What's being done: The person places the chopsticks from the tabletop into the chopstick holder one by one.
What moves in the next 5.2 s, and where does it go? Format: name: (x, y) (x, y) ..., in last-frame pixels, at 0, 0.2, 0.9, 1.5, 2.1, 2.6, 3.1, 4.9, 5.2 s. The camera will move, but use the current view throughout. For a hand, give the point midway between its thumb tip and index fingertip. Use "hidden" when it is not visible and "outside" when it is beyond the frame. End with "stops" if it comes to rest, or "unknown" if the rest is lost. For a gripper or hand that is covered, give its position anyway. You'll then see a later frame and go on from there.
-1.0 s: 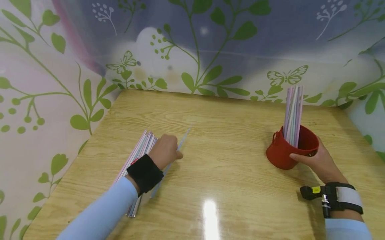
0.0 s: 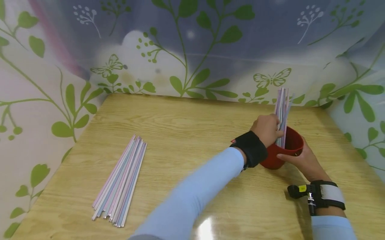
pale pink chopstick: hidden hidden (139, 178) (163, 154) (306, 106) hidden hidden hidden hidden
left hand: (275, 129) (242, 139) (146, 161) (169, 143) (298, 105) (263, 125) (145, 159) (212, 136) unknown

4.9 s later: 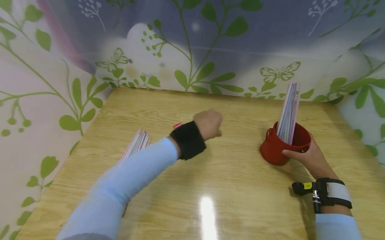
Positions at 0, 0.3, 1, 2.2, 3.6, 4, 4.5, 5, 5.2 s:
white chopstick: hidden hidden hidden hidden hidden hidden (144, 172) (285, 70) (316, 87)

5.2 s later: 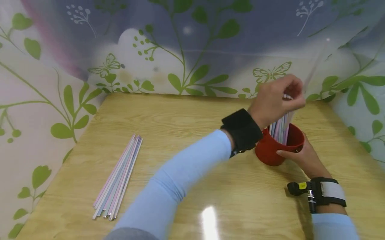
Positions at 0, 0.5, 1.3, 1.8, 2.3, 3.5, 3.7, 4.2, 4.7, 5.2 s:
white chopstick: hidden hidden hidden (131, 174) (177, 119) hidden hidden hidden hidden hidden
light blue chopstick: hidden hidden hidden hidden (124, 185) (124, 185) (124, 185) (124, 186) (151, 163) (281, 95)
left hand: (291, 99) (266, 120) (135, 163) (141, 162) (177, 122) (185, 136) (150, 154) (145, 154) (163, 139) (277, 80)

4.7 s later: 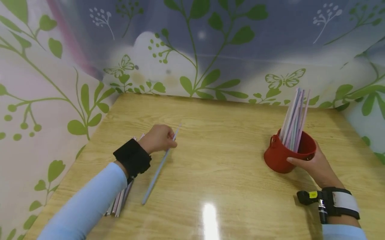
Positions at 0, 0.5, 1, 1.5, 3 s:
light blue chopstick: (162, 163) (299, 102) (293, 120) hidden hidden
left hand: (175, 140) (294, 86) (279, 121) (138, 143) (249, 34)

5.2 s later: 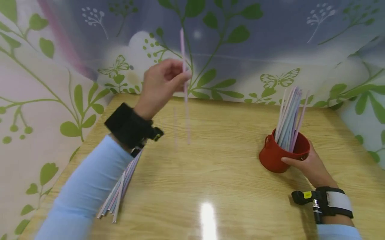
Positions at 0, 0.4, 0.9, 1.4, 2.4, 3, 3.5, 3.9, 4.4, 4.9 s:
pink chopstick: (186, 85) (307, 110) hidden hidden hidden hidden hidden hidden hidden hidden
pale pink chopstick: (123, 181) (123, 181) (123, 181) (123, 181) (267, 53) (294, 123) hidden hidden hidden hidden
lavender chopstick: hidden hidden hidden hidden hidden hidden hidden hidden (137, 174) (149, 167)
left hand: (188, 82) (306, 100) (248, 116) (135, 154) (262, 61) (291, 130) (154, 154) (143, 158) (153, 159) (163, 151)

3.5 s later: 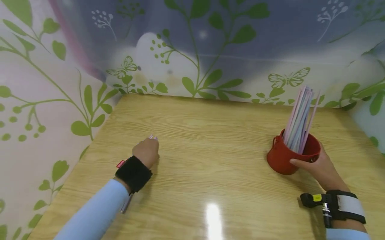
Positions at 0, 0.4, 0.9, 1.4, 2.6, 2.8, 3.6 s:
lavender chopstick: hidden hidden (144, 173) (156, 166) hidden hidden hidden
left hand: (160, 153) (150, 157) (160, 158) (169, 151) (183, 138) unknown

